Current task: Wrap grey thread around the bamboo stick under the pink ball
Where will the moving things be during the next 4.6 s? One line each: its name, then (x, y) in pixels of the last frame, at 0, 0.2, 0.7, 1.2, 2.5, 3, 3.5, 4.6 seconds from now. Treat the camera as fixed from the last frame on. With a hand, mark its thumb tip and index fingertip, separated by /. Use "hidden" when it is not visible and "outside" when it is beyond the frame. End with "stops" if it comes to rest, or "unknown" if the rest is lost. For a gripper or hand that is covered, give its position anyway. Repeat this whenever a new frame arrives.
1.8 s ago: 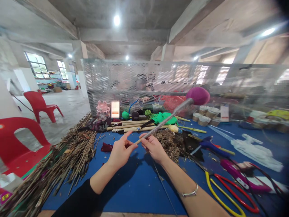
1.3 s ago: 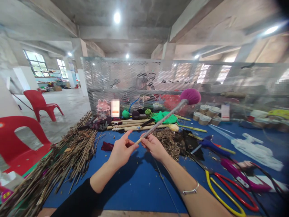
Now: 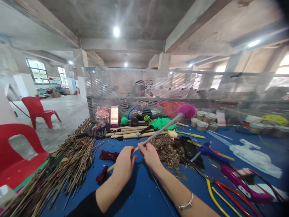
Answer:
grey thread: (159, 188) (158, 186) (159, 187) (159, 190) (161, 191) (160, 192) (160, 191) (163, 195)
left hand: (134, 157)/(136, 152) (134, 152)/(135, 152) (134, 152)/(134, 150) (136, 155)/(135, 151) (137, 155)/(134, 144) (139, 157)/(136, 151) (136, 154)/(136, 149) (133, 152)/(134, 150)

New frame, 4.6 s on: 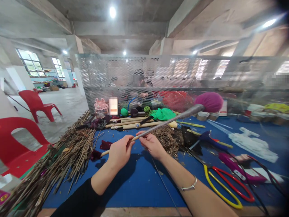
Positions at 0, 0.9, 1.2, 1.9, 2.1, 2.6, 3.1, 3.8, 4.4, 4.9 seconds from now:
bamboo stick with pink ball: (151, 130) (159, 124) (157, 127) (159, 128) (161, 128) (158, 128) (156, 134) (155, 133) (151, 127) (150, 127)
grey thread: (162, 180) (170, 173) (170, 176) (171, 176) (173, 178) (171, 178) (169, 180) (170, 179) (166, 183) (164, 174)
left hand: (133, 142)/(133, 139) (115, 151)/(120, 168) (122, 157)/(123, 158) (113, 144)/(118, 138) (104, 153)/(104, 147) (120, 167)/(120, 155) (125, 184)/(133, 167) (112, 161)/(110, 156) (145, 145)/(141, 137) (146, 140)/(143, 143)
right hand: (139, 138)/(137, 136) (162, 122)/(162, 127) (159, 124)/(160, 127) (161, 126)/(159, 127) (160, 126)/(160, 127) (156, 127)/(157, 130) (158, 130)/(156, 131) (154, 131)/(155, 132) (141, 135)/(144, 138) (145, 135)/(143, 136)

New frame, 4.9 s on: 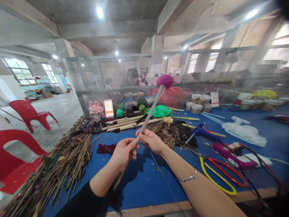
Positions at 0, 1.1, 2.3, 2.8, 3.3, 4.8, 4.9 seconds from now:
bamboo stick with pink ball: (144, 127) (138, 129) (141, 128) stops
left hand: (140, 140)/(138, 143) (137, 141)/(137, 147) (139, 144)/(140, 146) (140, 146)/(138, 149) (140, 149)/(140, 148) (137, 149)/(137, 151) (138, 148)/(139, 150)

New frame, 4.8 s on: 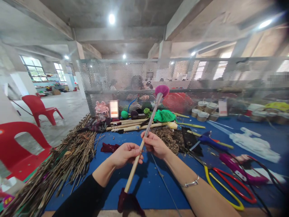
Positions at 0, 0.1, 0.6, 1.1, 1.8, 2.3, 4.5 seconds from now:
bamboo stick with pink ball: (147, 131) (147, 131) (149, 129) (151, 128) (150, 134) (147, 132) (138, 131)
grey thread: (162, 177) (163, 178) (164, 178) (164, 179) (162, 185) (160, 184) (142, 182)
left hand: (141, 151)/(141, 152) (143, 150)/(143, 152) (141, 145)/(140, 148) (137, 146)/(138, 146) (134, 143)/(134, 139) (132, 141)/(132, 143) (128, 140)/(130, 135)
right hand: (143, 138)/(143, 137) (142, 138)/(144, 138) (142, 136)/(144, 136) (140, 138)/(141, 137) (137, 142)/(136, 142) (136, 141)/(135, 143) unknown

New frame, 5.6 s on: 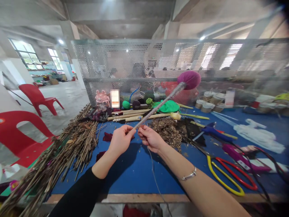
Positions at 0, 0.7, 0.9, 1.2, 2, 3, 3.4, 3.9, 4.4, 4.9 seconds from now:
bamboo stick with pink ball: (145, 118) (151, 120) (152, 120) (154, 118) (156, 118) (154, 119) (154, 119) (154, 120) stops
left hand: (135, 130)/(135, 133) (136, 133)/(137, 130) (133, 131)/(135, 128) (137, 134)/(137, 130) (136, 132)/(135, 125) (135, 132)/(136, 130) (135, 133)/(135, 126) (136, 133)/(135, 126) (138, 136)/(137, 127) (135, 136)/(136, 127)
right hand: (138, 129)/(140, 131) (139, 126)/(139, 128) (139, 127)/(138, 127) (139, 126)/(140, 126) (143, 125)/(143, 125) (141, 127)/(142, 128) (142, 126)/(142, 126) (140, 126)/(142, 127) stops

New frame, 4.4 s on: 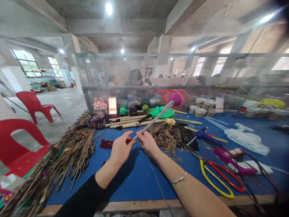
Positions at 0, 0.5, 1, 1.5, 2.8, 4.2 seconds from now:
left hand: (135, 142)/(133, 133) (132, 142)/(133, 133) (133, 138)/(131, 132) (134, 139)/(133, 131) (135, 141)/(133, 131) (131, 137)/(132, 133)

